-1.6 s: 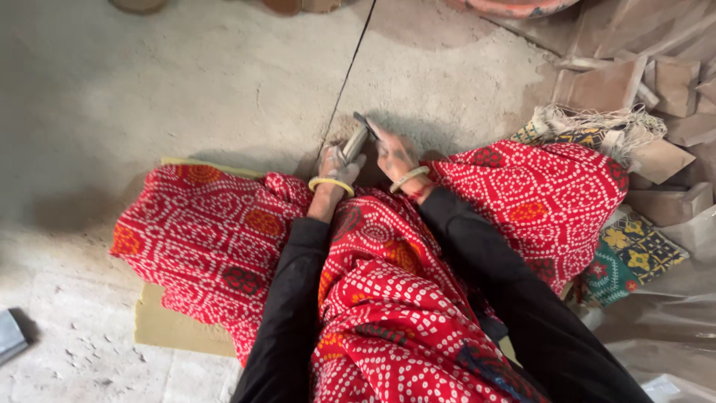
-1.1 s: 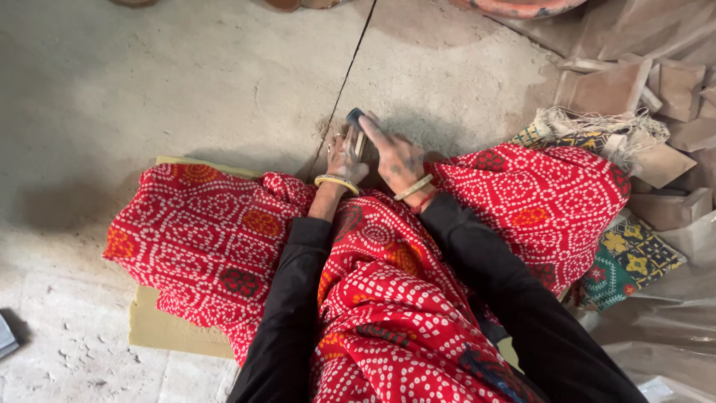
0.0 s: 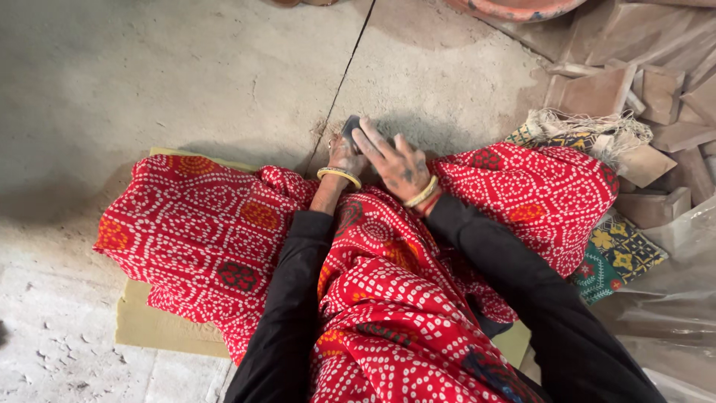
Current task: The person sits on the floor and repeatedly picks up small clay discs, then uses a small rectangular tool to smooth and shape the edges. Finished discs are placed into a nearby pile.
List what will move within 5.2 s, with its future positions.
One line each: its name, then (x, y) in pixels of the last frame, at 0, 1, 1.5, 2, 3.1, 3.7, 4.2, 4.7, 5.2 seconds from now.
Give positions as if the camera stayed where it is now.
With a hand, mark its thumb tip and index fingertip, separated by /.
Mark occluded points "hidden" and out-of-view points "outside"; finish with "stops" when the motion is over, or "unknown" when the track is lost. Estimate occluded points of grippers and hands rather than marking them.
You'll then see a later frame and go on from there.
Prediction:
small stack of clay discs: (354, 143) (364, 130) (373, 135) (376, 131) (360, 101) (362, 94) (357, 100) (338, 114) (338, 114)
small dark folded sandpaper tool: (351, 127) (365, 104) (363, 110) (362, 108) (387, 99) (386, 92) (381, 92) (378, 103) (358, 112)
left hand: (366, 151)/(364, 129) (377, 146)/(363, 110) (380, 152)/(372, 124) (386, 147)/(380, 124) (280, 42)/outside (355, 99)/(351, 89) (356, 117)/(355, 94) (251, 36)/(244, 27) (274, 40)/(271, 38)
right hand: (388, 151)/(358, 129) (392, 139)/(375, 110) (392, 141)/(371, 116) (396, 136)/(371, 110) (391, 112)/(389, 90) (392, 102)/(386, 81) (389, 108)/(386, 81) (396, 126)/(387, 95) (376, 133)/(370, 107)

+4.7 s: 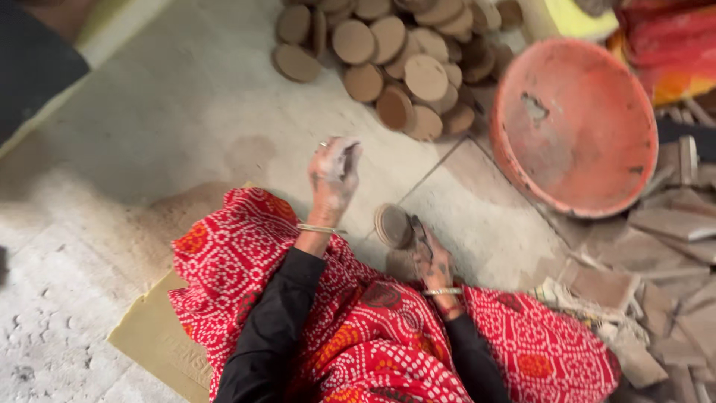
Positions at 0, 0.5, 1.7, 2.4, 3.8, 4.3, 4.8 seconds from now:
small stack of clay discs: (393, 226) (393, 226) (408, 203) (384, 228) (385, 230) (390, 237) (405, 227)
small dark folded sandpaper tool: (416, 227) (398, 228) (426, 213) (393, 214) (413, 233) (412, 232) (416, 226)
left hand: (357, 148)/(356, 140) (370, 156)/(369, 154) (413, 215)/(424, 181) (397, 220)/(392, 218) (385, 243)/(396, 219) (385, 245)/(403, 229) (403, 237)/(412, 216)
right hand: (425, 252)/(426, 224) (407, 251)/(410, 228) (432, 227)/(438, 210) (394, 250)/(408, 226) (416, 246)/(425, 233) (420, 243)/(425, 232) (426, 234)/(421, 225)

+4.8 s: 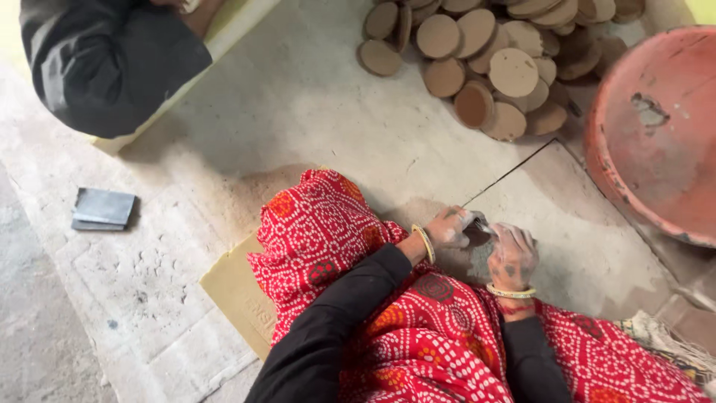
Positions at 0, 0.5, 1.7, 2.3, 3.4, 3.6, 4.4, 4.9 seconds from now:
small stack of clay discs: (475, 231) (459, 238) (475, 228) (479, 210) (457, 224) (461, 221) (469, 225) (471, 220)
small dark folded sandpaper tool: (488, 228) (479, 236) (486, 223) (490, 210) (469, 219) (476, 218) (479, 217) (501, 228)
left hand: (472, 240)/(486, 219) (451, 247)/(471, 237) (476, 235)/(477, 211) (480, 217)/(488, 195) (450, 234)/(461, 215) (457, 233)/(470, 222) (469, 236)/(481, 222) (479, 231)/(487, 215)
right hand: (499, 239)/(494, 228) (491, 248)/(489, 234) (486, 236)/(489, 230) (494, 213)/(499, 205) (477, 231)/(476, 222) (485, 229)/(487, 220) (490, 224)/(487, 216) (501, 231)/(507, 225)

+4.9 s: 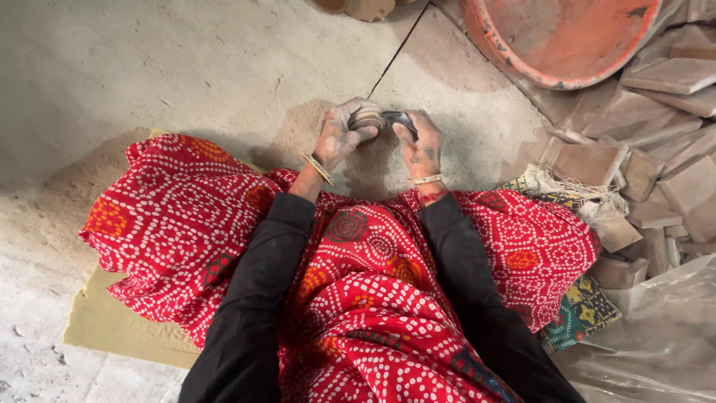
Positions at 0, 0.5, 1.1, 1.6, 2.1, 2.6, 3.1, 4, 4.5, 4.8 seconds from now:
small stack of clay discs: (366, 122) (365, 122) (370, 127) (363, 118) (363, 124) (357, 111) (365, 115) (341, 124) stops
small dark folded sandpaper tool: (397, 120) (369, 116) (378, 116) (390, 114) (372, 115) (381, 115) (378, 109) (393, 100) (384, 112) (368, 121)
left hand: (377, 132)/(379, 111) (377, 138)/(381, 115) (373, 136)/(381, 119) (366, 124)/(362, 104) (360, 135)/(369, 114) (366, 123)/(366, 105) (363, 125)/(367, 100) outside (302, 64)/(277, 58) (280, 14)/outside
right hand: (397, 124)/(402, 115) (386, 119)/(379, 109) (389, 126)/(384, 114) (388, 116)/(393, 110) (382, 126)/(378, 113) (386, 121)/(390, 112) (384, 114)/(384, 103) (389, 106)/(398, 96) (382, 118)/(389, 107) (371, 126)/(373, 115)

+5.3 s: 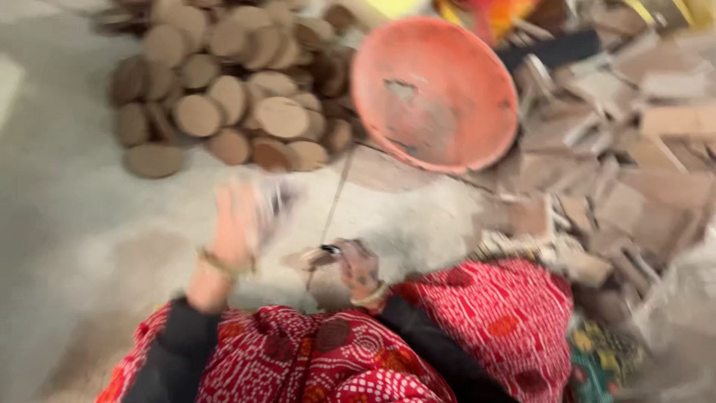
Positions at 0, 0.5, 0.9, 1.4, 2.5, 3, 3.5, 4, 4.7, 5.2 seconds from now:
small dark folded sandpaper tool: (331, 250) (305, 254) hidden hidden (354, 223) (348, 222) (362, 224) (359, 224) (354, 225) (349, 229)
left hand: (283, 215)/(285, 197) (341, 173)/(341, 123) (408, 179)/(418, 147) (374, 272)/(391, 235) (141, 184)/(56, 183) (89, 181)/outside (103, 151)/outside (245, 169)/(230, 171) (289, 211)/(276, 184) (98, 217)/(118, 205)
right hand: (341, 252)/(337, 243) (322, 257)/(320, 243) (336, 260)/(336, 247) (335, 242)/(338, 230) (344, 228)/(355, 218) (335, 223)/(346, 213) (353, 234)/(365, 225) (350, 231)/(363, 220) (347, 233)/(359, 221) (341, 236)/(349, 228)

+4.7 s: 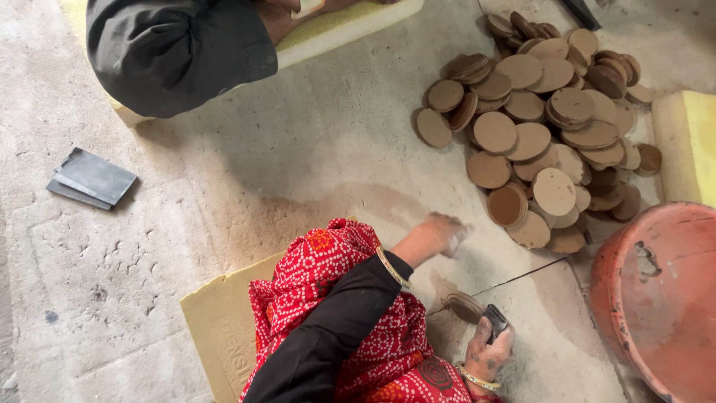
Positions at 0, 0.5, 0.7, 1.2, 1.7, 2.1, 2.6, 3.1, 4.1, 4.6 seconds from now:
small dark folded sandpaper tool: (494, 320) (491, 321) (487, 320) (483, 322) (484, 318) (487, 319) (486, 318) (479, 325) (473, 317) (470, 322)
left hand: (460, 255)/(470, 227) (374, 140)/(377, 138) (366, 131)/(368, 128) (478, 277)/(479, 272) (436, 308)/(449, 292) (437, 309)/(446, 293) (453, 402)/(513, 390) (555, 265)/(603, 247) (443, 288)/(444, 279) (676, 321)/(668, 307)
right hand: (484, 319)/(500, 322) (481, 318)/(491, 319) (477, 319)/(488, 320) (475, 320)/(482, 320) (476, 318)/(488, 319) (477, 320)/(487, 321) (475, 319)/(489, 316) (474, 328)/(485, 323) (465, 323)/(474, 322) (471, 326)/(478, 322)

